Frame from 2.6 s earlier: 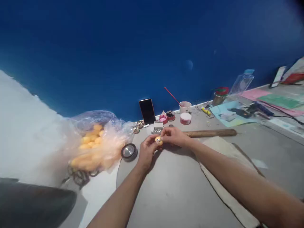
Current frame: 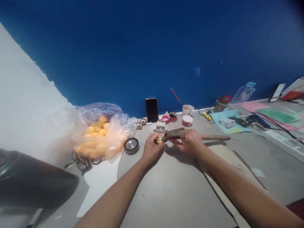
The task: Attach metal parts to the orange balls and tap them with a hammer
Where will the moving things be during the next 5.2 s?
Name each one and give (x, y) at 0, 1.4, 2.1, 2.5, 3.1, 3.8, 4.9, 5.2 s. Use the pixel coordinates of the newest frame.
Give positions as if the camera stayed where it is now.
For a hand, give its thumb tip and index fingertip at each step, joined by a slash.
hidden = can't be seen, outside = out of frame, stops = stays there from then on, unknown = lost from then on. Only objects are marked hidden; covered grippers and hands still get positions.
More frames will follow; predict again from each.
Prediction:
right hand: (171, 140)/(172, 137) (174, 136)/(177, 134) (173, 136)/(176, 133) (173, 136)/(177, 133) (174, 134)/(178, 131) (175, 135)/(176, 131) stops

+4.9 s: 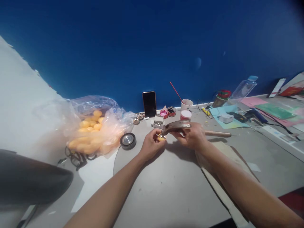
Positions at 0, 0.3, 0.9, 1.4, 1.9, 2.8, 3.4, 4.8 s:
orange ball with metal studs: (161, 137) (161, 136) (161, 137) (159, 135) (159, 135) (154, 131) (157, 132) (165, 135)
claw hammer with wooden handle: (188, 129) (187, 129) (190, 128) (190, 127) (192, 128) (192, 135) (190, 134) (195, 135)
left hand: (166, 141)/(164, 136) (165, 140)/(165, 136) (166, 140)/(164, 135) (165, 139)/(163, 134) (163, 138)/(161, 132) (152, 126)/(156, 126) (163, 136)/(159, 130) unknown
right hand: (173, 131)/(174, 127) (172, 132)/(174, 129) (174, 130)/(177, 128) (174, 131)/(176, 129) (176, 128)/(180, 127) (177, 137)/(174, 134) (175, 134)/(172, 132) (166, 140)/(163, 133)

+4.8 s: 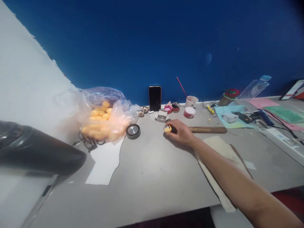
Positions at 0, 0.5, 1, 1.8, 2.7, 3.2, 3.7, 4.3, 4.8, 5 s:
orange ball with metal studs: (167, 129) (168, 129) (167, 128) (158, 125) (156, 125) (161, 128) stops
claw hammer with wooden handle: (196, 130) (196, 130) (196, 130) (196, 129) (190, 124) (191, 124) (189, 126) (191, 123) (192, 123) (189, 125)
right hand: (168, 132)/(165, 126) (168, 132)/(165, 126) (167, 133)/(166, 127) (175, 128)/(170, 124) (174, 125)/(175, 122) stops

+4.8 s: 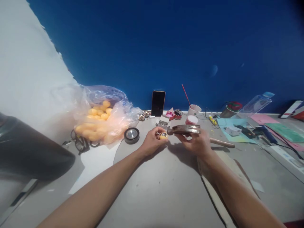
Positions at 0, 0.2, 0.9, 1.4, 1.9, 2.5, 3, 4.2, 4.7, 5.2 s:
claw hammer with wooden handle: (196, 133) (193, 134) (193, 135) (197, 131) (194, 134) (193, 136) (196, 133) (206, 138) (203, 141) (203, 143)
left hand: (170, 142)/(166, 134) (168, 142)/(166, 136) (166, 143)/(170, 136) (168, 143)/(170, 134) (168, 140)/(167, 132) (168, 141)/(168, 133) (169, 142)/(167, 134) (166, 137)/(167, 131) (167, 136)/(167, 129) (163, 131)/(164, 127)

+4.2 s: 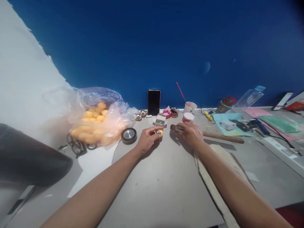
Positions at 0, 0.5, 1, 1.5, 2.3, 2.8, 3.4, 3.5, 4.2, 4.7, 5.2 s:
orange ball with metal studs: (160, 133) (159, 132) (159, 131) (159, 133) (159, 132) (163, 133) (164, 132) (164, 132) (167, 132) stops
claw hammer with wooden handle: (202, 134) (200, 137) stops
left hand: (163, 136)/(164, 130) (164, 135)/(163, 128) (160, 130)/(161, 126) (161, 136)/(163, 131) (165, 138)/(163, 129) (167, 138)/(165, 130) (167, 136)/(166, 129) (167, 135)/(166, 128) (166, 131)/(164, 130) (165, 132)/(168, 129) (168, 136)/(167, 128)
right hand: (179, 131)/(177, 127) (178, 132)/(175, 128) (177, 135)/(176, 134) (177, 137)/(175, 135) (176, 138)/(173, 134) (166, 136)/(166, 133) (167, 136)/(163, 133) (166, 139)/(163, 130) (167, 138)/(163, 128) stops

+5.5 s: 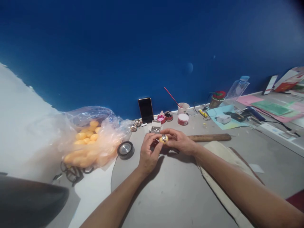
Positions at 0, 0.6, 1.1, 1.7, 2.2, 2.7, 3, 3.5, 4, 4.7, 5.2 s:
orange ball with metal studs: (163, 139) (163, 141) (162, 141) (152, 136) (148, 135) (150, 135) (150, 136) (150, 135) (149, 136) (153, 136) (155, 136)
left hand: (162, 142)/(163, 138) (161, 140)/(160, 140) (160, 139)/(159, 139) (156, 138)/(150, 134) (153, 135)/(148, 133) (154, 136)/(150, 133) (155, 136)/(150, 134) (154, 136)/(150, 134) (154, 138)/(150, 133) (157, 140)/(153, 131) (159, 140)/(155, 132)
right hand: (164, 144)/(159, 134) (163, 147)/(160, 139) (162, 145)/(158, 138) (167, 133)/(167, 134) (155, 129)/(155, 129) (155, 130)/(155, 130) (154, 127)/(154, 128) (157, 127)/(155, 128) (158, 134)/(160, 131) (159, 134)/(160, 133) (159, 135)/(161, 134)

